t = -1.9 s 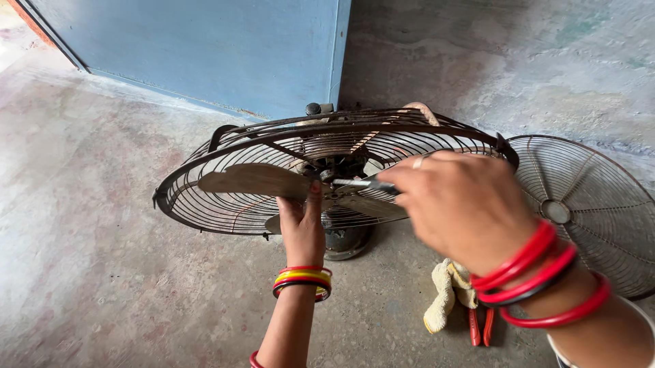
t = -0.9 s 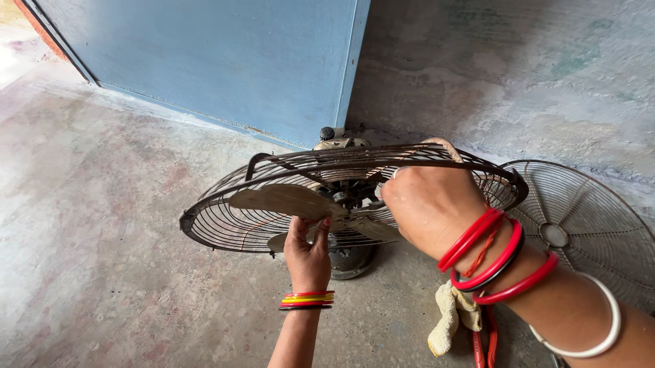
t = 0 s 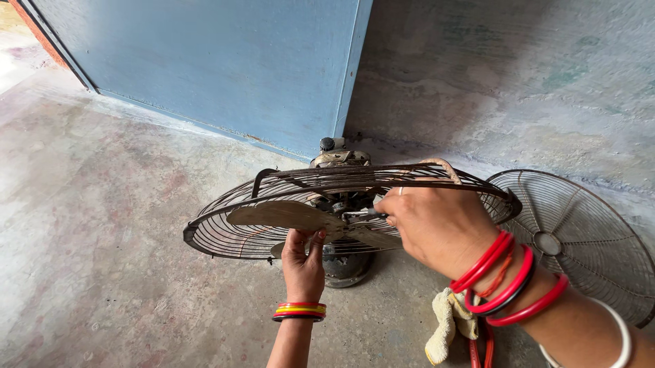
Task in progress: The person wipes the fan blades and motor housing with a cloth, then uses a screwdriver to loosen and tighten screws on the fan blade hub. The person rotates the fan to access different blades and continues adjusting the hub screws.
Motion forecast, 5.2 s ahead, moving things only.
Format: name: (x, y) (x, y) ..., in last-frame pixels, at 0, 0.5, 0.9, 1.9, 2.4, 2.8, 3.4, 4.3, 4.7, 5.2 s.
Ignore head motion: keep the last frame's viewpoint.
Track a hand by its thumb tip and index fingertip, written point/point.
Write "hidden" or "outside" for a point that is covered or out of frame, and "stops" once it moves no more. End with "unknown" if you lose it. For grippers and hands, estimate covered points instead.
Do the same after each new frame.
black-handled screwdriver: (370, 213) (370, 209) (372, 207) (369, 214) (373, 205) (383, 210) (409, 264) (401, 223) (354, 221) (356, 220)
left hand: (323, 232)/(321, 227) (321, 231)/(321, 228) (320, 231)/(320, 229) (331, 234)/(326, 232) (337, 233)/(330, 230) (336, 232)/(324, 226) (324, 233)/(275, 225) (311, 225)/(306, 219) stops
right hand: (395, 219)/(378, 208) (397, 214)/(377, 202) (390, 222)/(378, 203) (401, 221)/(380, 211) (390, 221)/(379, 202) (404, 224)/(395, 209) (445, 294)/(437, 266) (424, 241)/(421, 223) (374, 219)/(370, 221) (392, 220)/(387, 223)

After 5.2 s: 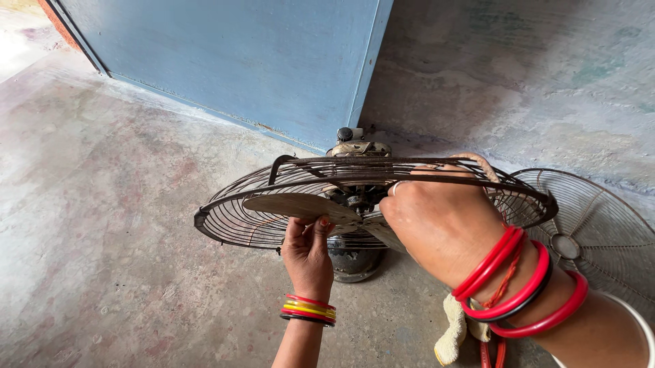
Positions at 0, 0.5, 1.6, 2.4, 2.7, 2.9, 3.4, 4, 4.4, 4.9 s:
black-handled screwdriver: (376, 214) (382, 212) (385, 206) (374, 205) (380, 210) (379, 213) (368, 210) (377, 206) (389, 198) (383, 209)
right hand: (414, 215)/(408, 217) (417, 216)/(397, 211) (420, 218)/(394, 198) (402, 207)/(394, 204) (410, 210)/(402, 209) (409, 213)/(400, 212) (386, 207)/(387, 208) (400, 208)/(385, 199) (414, 206)/(398, 195) (416, 216)/(392, 201)

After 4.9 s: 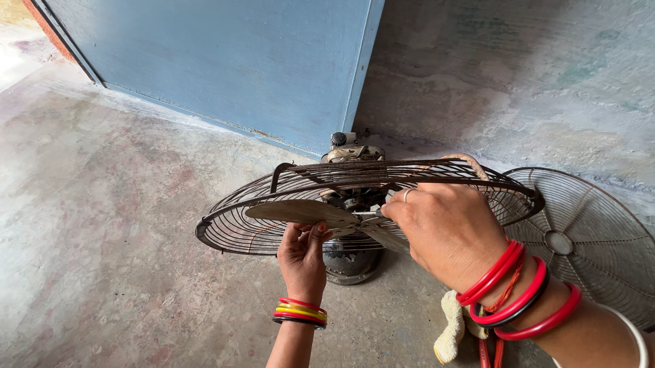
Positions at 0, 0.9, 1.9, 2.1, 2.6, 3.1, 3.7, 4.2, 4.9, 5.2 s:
black-handled screwdriver: (377, 213) (385, 212) (400, 210) (397, 210) (393, 218) (378, 225) (368, 219) (368, 214) (370, 218) (375, 219)
left hand: (320, 226)/(320, 217) (314, 224)/(311, 217) (344, 225)/(332, 221) (346, 225)/(334, 219) (347, 226)/(335, 221) (350, 232)/(340, 224) stops
right hand: (410, 219)/(385, 204) (417, 219)/(393, 206) (427, 227)/(412, 207) (424, 228)/(412, 210) (419, 232)/(406, 214) (396, 221)/(396, 221) (395, 213)/(393, 213) (405, 226)/(385, 214) (391, 216)/(391, 215) (390, 214)/(393, 214)

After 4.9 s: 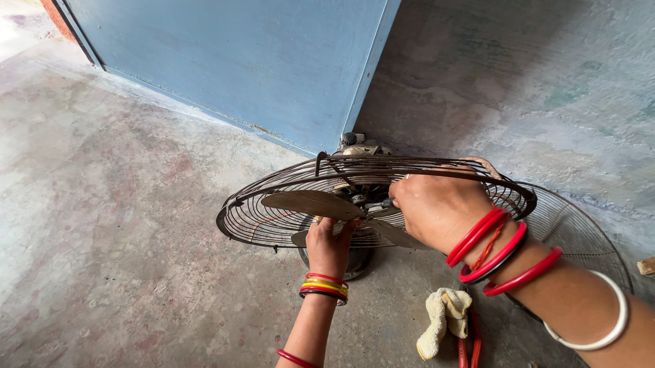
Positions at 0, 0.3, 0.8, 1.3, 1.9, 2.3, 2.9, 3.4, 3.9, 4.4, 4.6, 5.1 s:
black-handled screwdriver: (386, 203) (391, 204) (396, 196) (391, 195) (386, 204) (381, 206) (381, 209) (407, 203) (407, 214) (433, 232) (432, 233) (430, 242)
old table fan with metal blades: (364, 213) (365, 214) (363, 214) (360, 215) (362, 218) (361, 217) (360, 218) (368, 215) (377, 218) (381, 223) (377, 224) (365, 223)
left hand: (357, 220)/(348, 212) (356, 221)/(349, 214) (358, 222)/(353, 213) (359, 225)/(353, 211) (360, 227)/(353, 221) (359, 226)/(351, 219) (357, 227)/(352, 220) (347, 230)/(333, 238) (365, 226)/(364, 222) (373, 200)/(372, 198) (362, 221)/(358, 226) (357, 223)/(351, 220)
right hand: (405, 202)/(404, 202) (405, 200)/(406, 201) (405, 193)/(415, 199) (405, 193)/(407, 192) (412, 204)/(413, 203) (405, 206)/(407, 207) (390, 200)/(402, 204) (416, 203)/(423, 199) (427, 217)/(428, 220) (444, 234)/(443, 228) (448, 236)/(444, 227) (447, 241)/(444, 236)

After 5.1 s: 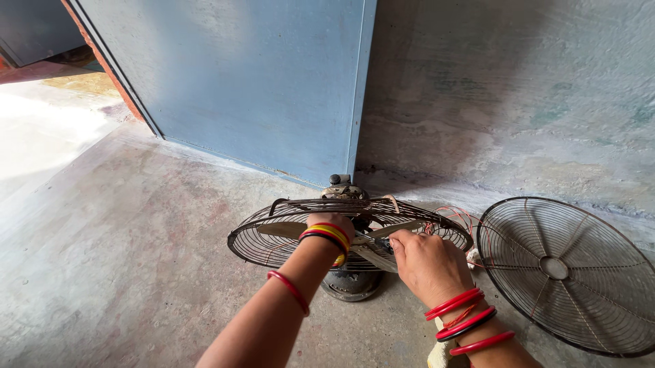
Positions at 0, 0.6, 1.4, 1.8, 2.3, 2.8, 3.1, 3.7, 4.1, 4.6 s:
black-handled screwdriver: (383, 243) (384, 245) (400, 252) (391, 250) (387, 241) (391, 244) (389, 245) (386, 237) stops
old table fan with metal blades: (352, 236) (356, 236) (345, 233) (338, 233) (338, 232) (339, 232) (347, 236) stops
left hand: (344, 236)/(341, 234) (345, 225)/(341, 232) (332, 243)/(340, 236) (315, 250)/(313, 242) (318, 247)/(324, 238) (320, 237)/(328, 229) (335, 236)/(340, 238) (342, 248)/(348, 248) (343, 253)/(351, 248) (346, 242)/(350, 242)
right hand: (394, 241)/(397, 239) (392, 238)/(396, 239) (414, 253)/(412, 248) (403, 263)/(399, 243) (397, 256)/(393, 237) (403, 257)/(398, 239) (397, 252)/(392, 237) (400, 239)/(381, 224) (402, 238)/(381, 225) (407, 240)/(381, 226)

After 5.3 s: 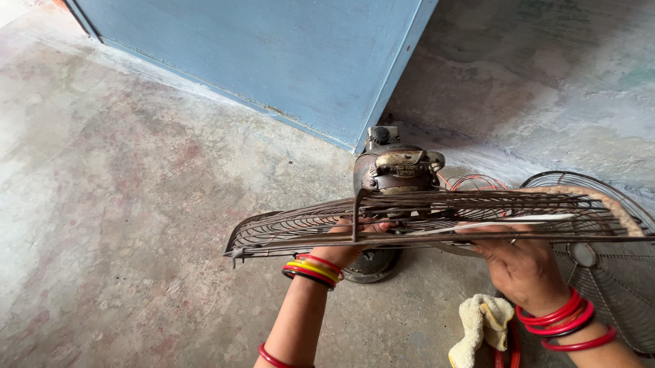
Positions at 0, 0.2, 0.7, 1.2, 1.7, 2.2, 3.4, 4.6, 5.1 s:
black-handled screwdriver: (463, 243) (469, 242) (479, 255) (371, 310) (382, 289) (382, 287) (373, 286) stops
left hand: (389, 227)/(384, 233) (392, 226)/(390, 228) (389, 227)/(390, 226) (390, 229)/(391, 234) (386, 233)/(392, 228) (382, 238)/(379, 235) (389, 235)/(395, 232) stops
right hand: (481, 246)/(464, 230) (488, 243)/(470, 222) (498, 275)/(499, 254) (390, 323)/(383, 307) (396, 299)/(390, 284) (396, 294)/(390, 281) (427, 264)/(402, 232) (406, 249)/(392, 231) (413, 252)/(403, 228)

